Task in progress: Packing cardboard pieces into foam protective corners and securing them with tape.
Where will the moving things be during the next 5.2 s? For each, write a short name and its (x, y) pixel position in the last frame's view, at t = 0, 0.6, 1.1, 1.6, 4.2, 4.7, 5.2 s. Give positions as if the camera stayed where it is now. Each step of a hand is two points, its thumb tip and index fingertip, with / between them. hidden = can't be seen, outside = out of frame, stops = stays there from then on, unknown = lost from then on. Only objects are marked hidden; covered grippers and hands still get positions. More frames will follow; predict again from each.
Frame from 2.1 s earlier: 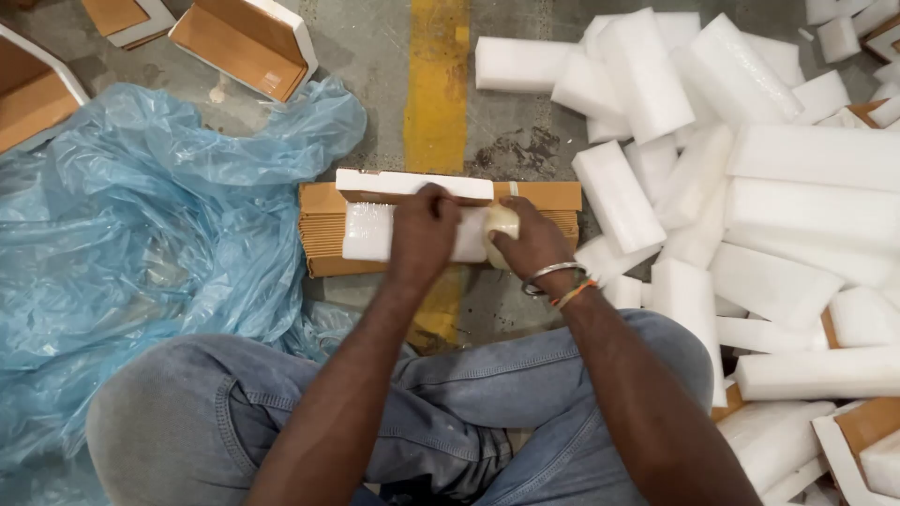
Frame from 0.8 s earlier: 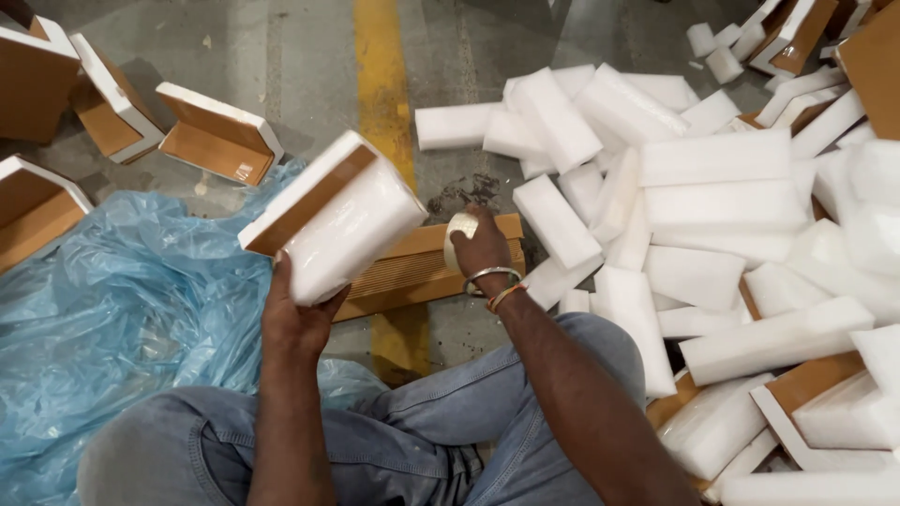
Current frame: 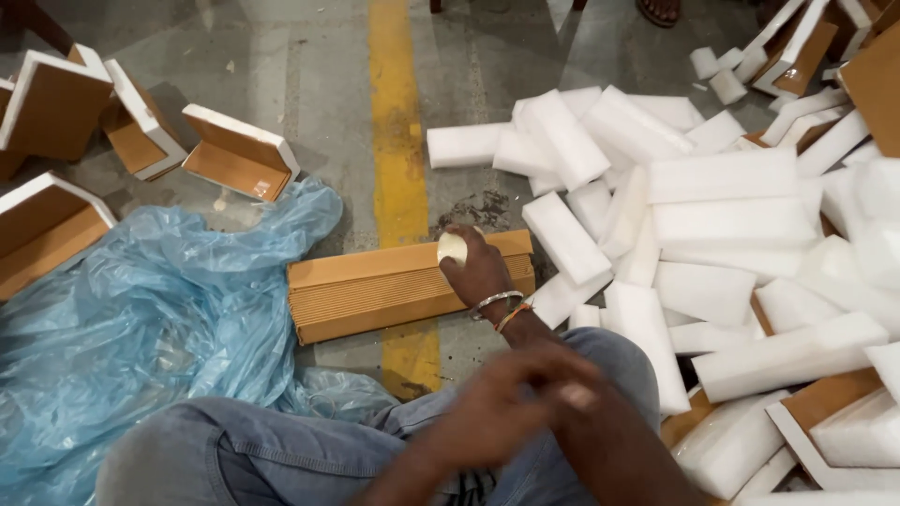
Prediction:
roll of clear tape: (451, 249) (457, 243) (479, 238) (587, 232) (641, 212) (632, 210) (621, 208)
foam-edged cardboard corner: (45, 232) (45, 232) (45, 232) (45, 232) outside outside (2, 412)
left hand: (583, 396)/(594, 373) (423, 323)/(422, 322) (427, 326)/(422, 325) (424, 321)/(419, 316) outside outside outside
right hand: (447, 254)/(451, 225) (451, 256)/(452, 225) (473, 250)/(474, 219) (573, 236)/(582, 211) (614, 250)/(624, 200) unknown

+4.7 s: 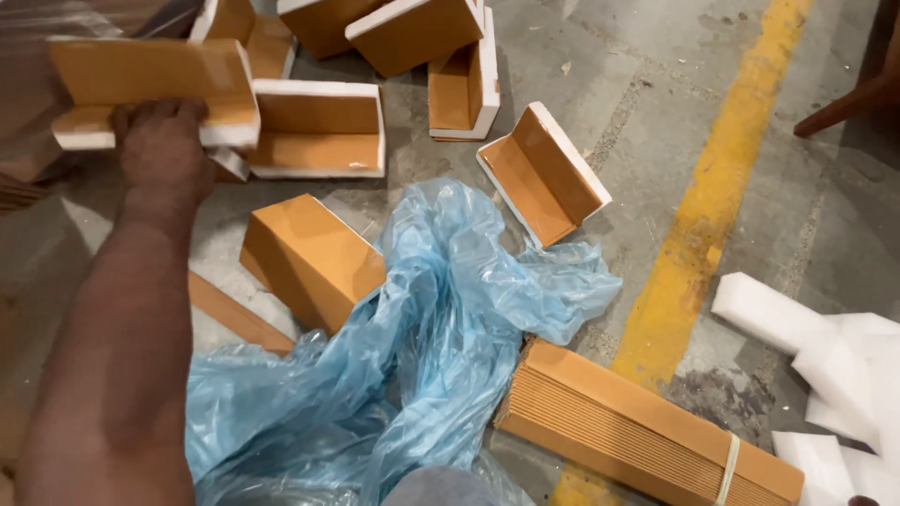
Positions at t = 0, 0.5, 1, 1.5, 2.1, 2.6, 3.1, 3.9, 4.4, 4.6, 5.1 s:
roll of clear tape: outside outside outside outside (889, 500) (855, 478) (847, 490) (718, 429) (721, 431) (731, 433) (761, 450)
foam-edged cardboard corner: (155, 93) (250, 306) (567, 374) (642, 409) (640, 381) (655, 381) (648, 361) (648, 365) (647, 366) (651, 367) (671, 382)
white foam block: (813, 468) (813, 468) (830, 440) (859, 439) (790, 423) (734, 442) (633, 399) (646, 415) (651, 421) (660, 430) (696, 455)
left hand: (203, 154)/(203, 111) (252, 280)/(245, 268) (529, 448)/(583, 401) (629, 447)/(659, 417) (606, 431)/(651, 400) (667, 378)/(645, 372) (579, 366)/(560, 360) (599, 373)/(559, 362) (590, 373)/(561, 364) (598, 382)/(567, 364) (621, 394)/(595, 373)

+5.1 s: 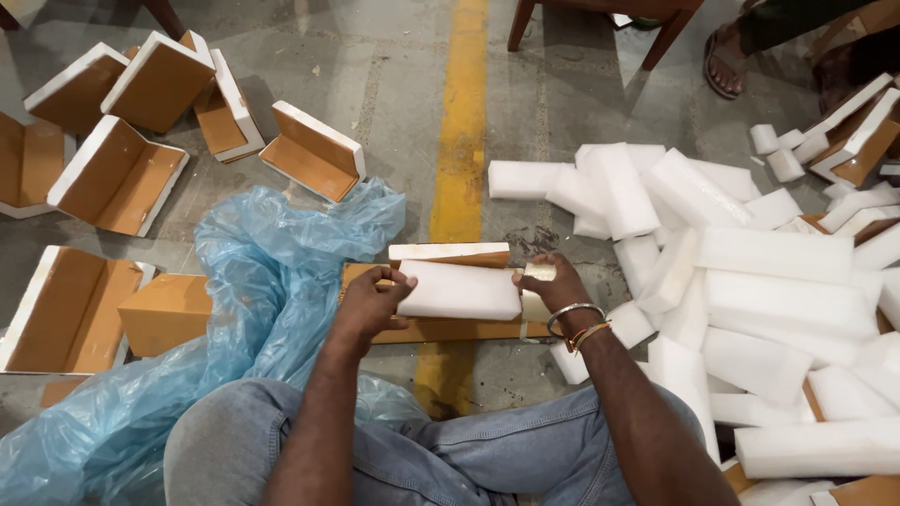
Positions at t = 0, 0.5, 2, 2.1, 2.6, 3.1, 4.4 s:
roll of clear tape: (539, 275) (533, 273) (540, 275) (549, 265) (489, 310) (543, 309) (533, 307)
left hand: (412, 281)/(402, 279) (414, 300)/(392, 291) (422, 292)/(394, 296) (419, 286)/(385, 288) (482, 288)/(475, 274) (340, 273)/(347, 285) (386, 282)/(389, 301)
right hand: (516, 279)/(534, 265) (511, 291)/(534, 259) (520, 282)/(541, 263) (531, 271)/(550, 253) (498, 271)/(470, 262) (532, 275)/(530, 279) (526, 274)/(537, 281)

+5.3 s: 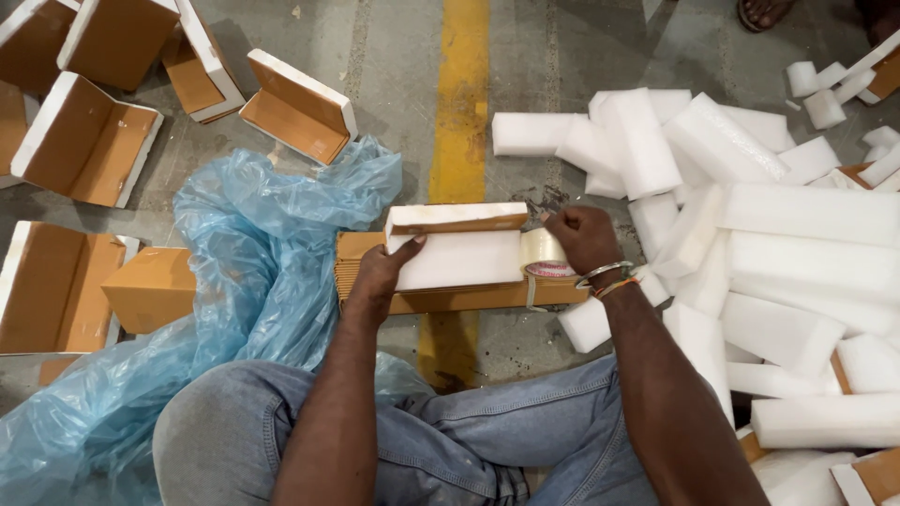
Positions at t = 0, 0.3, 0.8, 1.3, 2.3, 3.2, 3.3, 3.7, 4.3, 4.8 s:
roll of clear tape: (546, 254) (568, 248) (576, 241) (566, 242) (542, 244) (445, 314) (444, 313) (453, 309) (462, 286) (482, 258)
foam-edged cardboard corner: (457, 225) (457, 217) (471, 216) (473, 213) (488, 243) (389, 216) (390, 218) (416, 202) (431, 206) (445, 207)
white foam block: (458, 260) (465, 255) (498, 257) (511, 257) (466, 219) (417, 256) (417, 257) (429, 240) (404, 252) (437, 239)
left hand: (422, 240)/(421, 244) (406, 233)/(417, 240) (410, 238)/(431, 241) (413, 244)/(435, 240) (488, 279)/(439, 235) (352, 216)/(377, 218) (351, 220)/(373, 220) (367, 209)/(410, 202) (390, 212)/(416, 216) (397, 229)/(430, 231)
right hand: (544, 218)/(559, 235) (568, 209)/(586, 232) (587, 208)/(601, 228) (569, 205)/(575, 227) (573, 195)/(555, 198) (441, 278)/(427, 286) (439, 281)/(424, 288) (436, 286)/(429, 289) (444, 283)/(444, 270) (460, 268)/(480, 247)

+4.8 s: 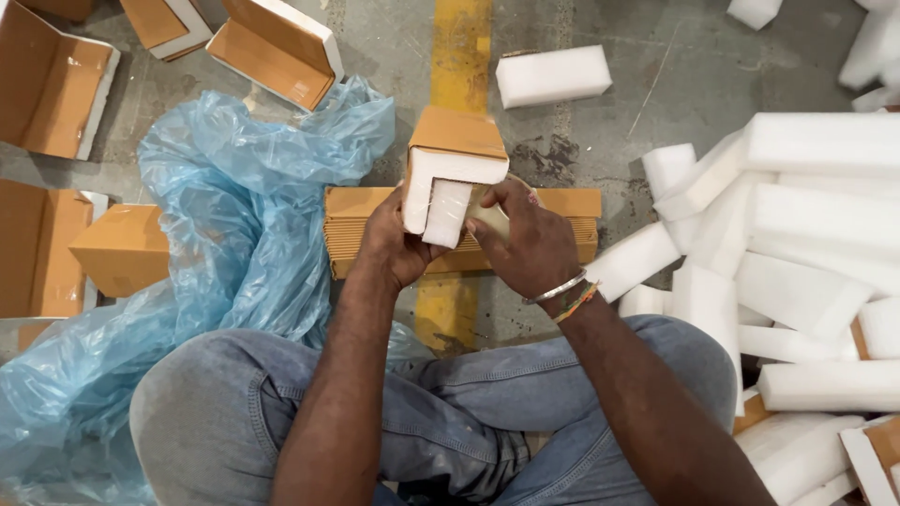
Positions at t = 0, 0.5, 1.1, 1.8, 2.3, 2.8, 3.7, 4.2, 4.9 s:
roll of clear tape: (495, 214) (522, 209) (487, 212) (546, 231) (531, 229) (507, 207) (507, 225) (485, 233) (568, 243)
foam-edged cardboard corner: (453, 155) (476, 154) (454, 141) (452, 161) (445, 163) (436, 158) (440, 157) stops
white foam block: (447, 212) (475, 203) (443, 174) (448, 201) (446, 203) (424, 198) (414, 193) (420, 192) (428, 191)
left hand: (398, 179)/(435, 181) (415, 169)/(443, 160) (472, 184)/(399, 130) (390, 170)/(391, 178) (394, 179)/(362, 174) (489, 211)/(499, 186) (498, 193)/(500, 192) (494, 194)/(497, 198) (510, 224)/(508, 177)
right hand: (470, 226)/(493, 200) (493, 219)/(522, 184) (478, 185)/(491, 175) (517, 209)/(518, 202) (496, 214)/(515, 207) (503, 202)/(518, 171) (505, 199)/(511, 212) (476, 254)/(486, 255) (547, 212)/(559, 214)

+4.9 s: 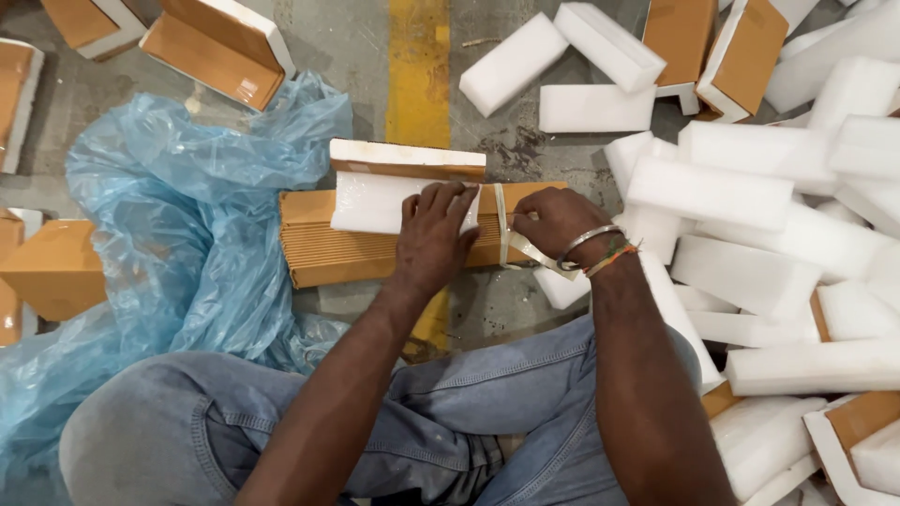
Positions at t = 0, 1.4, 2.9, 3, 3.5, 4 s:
roll of clear tape: (537, 250) (493, 211) (506, 226) (515, 225) (529, 202) (503, 209)
white foam block: (394, 204) (414, 204) hidden hidden hidden hidden
left hand: (479, 234)/(474, 186) (385, 203)/(344, 194) (223, 335)/(233, 322) (46, 365)/(74, 355) (29, 310)/(14, 321) (123, 286)/(83, 292)
right hand: (515, 221)/(526, 222) (498, 185)/(502, 181) (509, 198)/(513, 180) (514, 200)/(515, 184) (531, 180)/(521, 175) (500, 192)/(494, 188)

